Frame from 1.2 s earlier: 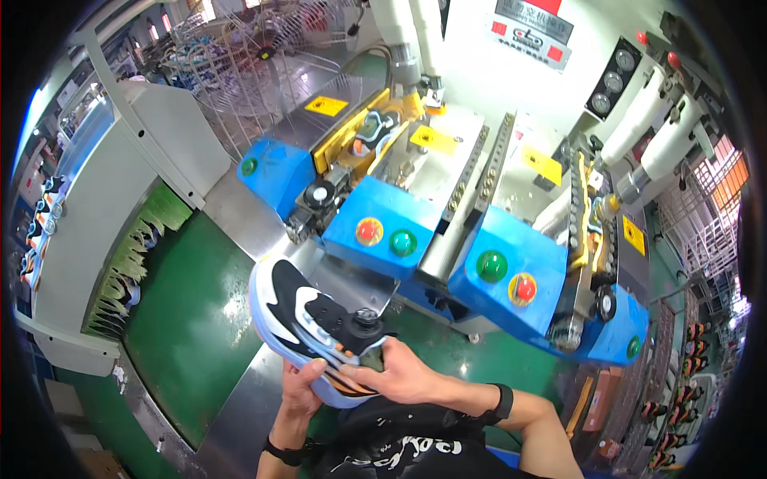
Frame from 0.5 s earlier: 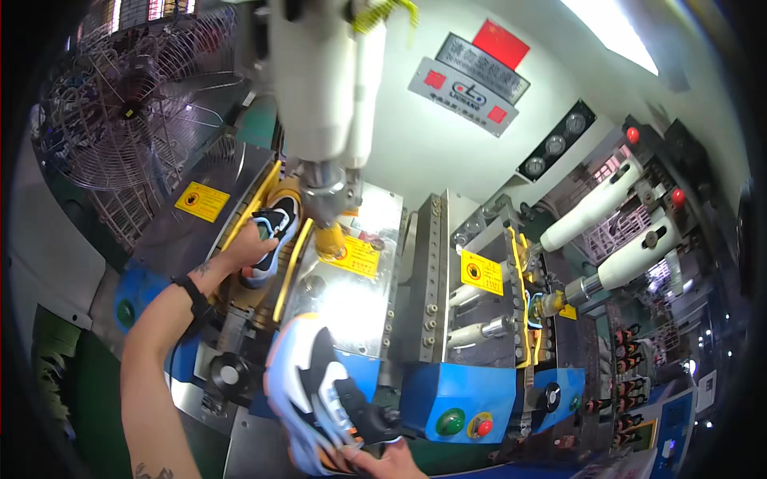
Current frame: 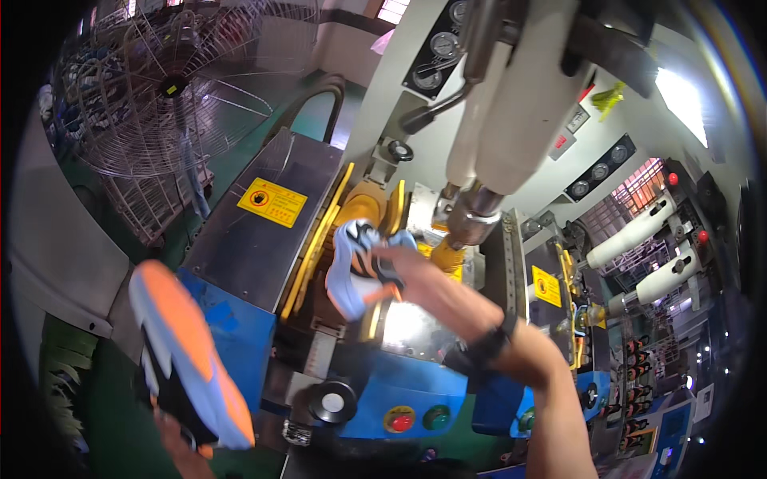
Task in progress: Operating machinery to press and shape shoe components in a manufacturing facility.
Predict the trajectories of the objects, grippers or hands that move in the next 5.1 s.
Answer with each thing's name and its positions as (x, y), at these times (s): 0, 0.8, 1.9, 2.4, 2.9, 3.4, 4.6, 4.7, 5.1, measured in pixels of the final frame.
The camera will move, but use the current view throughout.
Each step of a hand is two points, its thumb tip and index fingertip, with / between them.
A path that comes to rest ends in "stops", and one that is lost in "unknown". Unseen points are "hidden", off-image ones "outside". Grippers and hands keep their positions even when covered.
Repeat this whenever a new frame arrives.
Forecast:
black, white and blue sneaker: (363, 266) (362, 254) (359, 244) stops
black, white and blue sneaker: (189, 359) (257, 478) hidden outside outside outside outside outside hidden
left hand: (175, 407)/(174, 383) outside/(236, 478) outside unknown
right hand: (371, 252)/(365, 257) (348, 321)/(351, 277) outside outside unknown

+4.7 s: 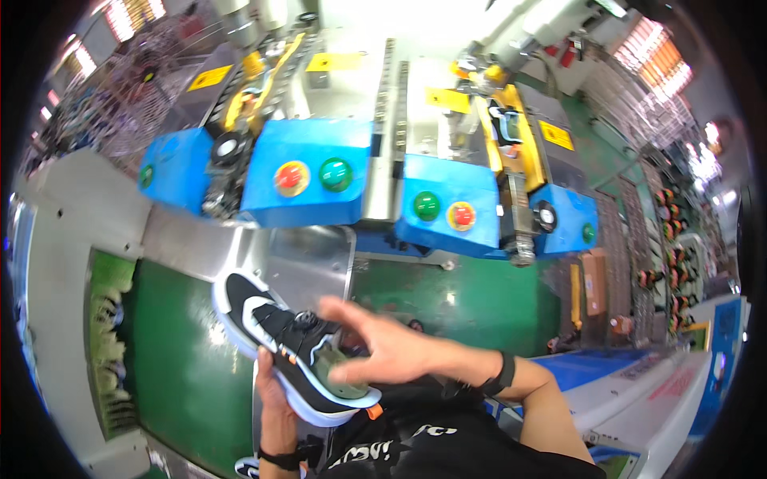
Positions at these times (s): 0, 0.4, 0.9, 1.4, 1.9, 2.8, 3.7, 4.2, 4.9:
black, white and blue sneaker: (294, 350) (434, 267) (587, 163) (583, 164) (583, 164) (583, 164) (582, 163) (564, 157) (497, 128)
black, white and blue sneaker: (506, 123) (506, 123) (506, 123) (514, 124) (382, 298) (294, 334) (294, 321) (295, 312) (295, 312)
left hand: (262, 347)/(287, 322) (400, 314)/(373, 259) (512, 143)/(489, 130) (512, 122)/(505, 118) (368, 319)/(349, 303) (298, 340)/(298, 349) (358, 286)/(335, 267) (358, 304)/(341, 285) (331, 329)/(317, 318)
right hand: (324, 368)/(322, 305) (469, 288)/(454, 270) (589, 167)/(598, 163) (602, 165)/(609, 158) (517, 178)/(525, 171) (510, 224)/(506, 208) (593, 166)/(609, 166) (582, 156)/(574, 155) (496, 132)/(517, 125)

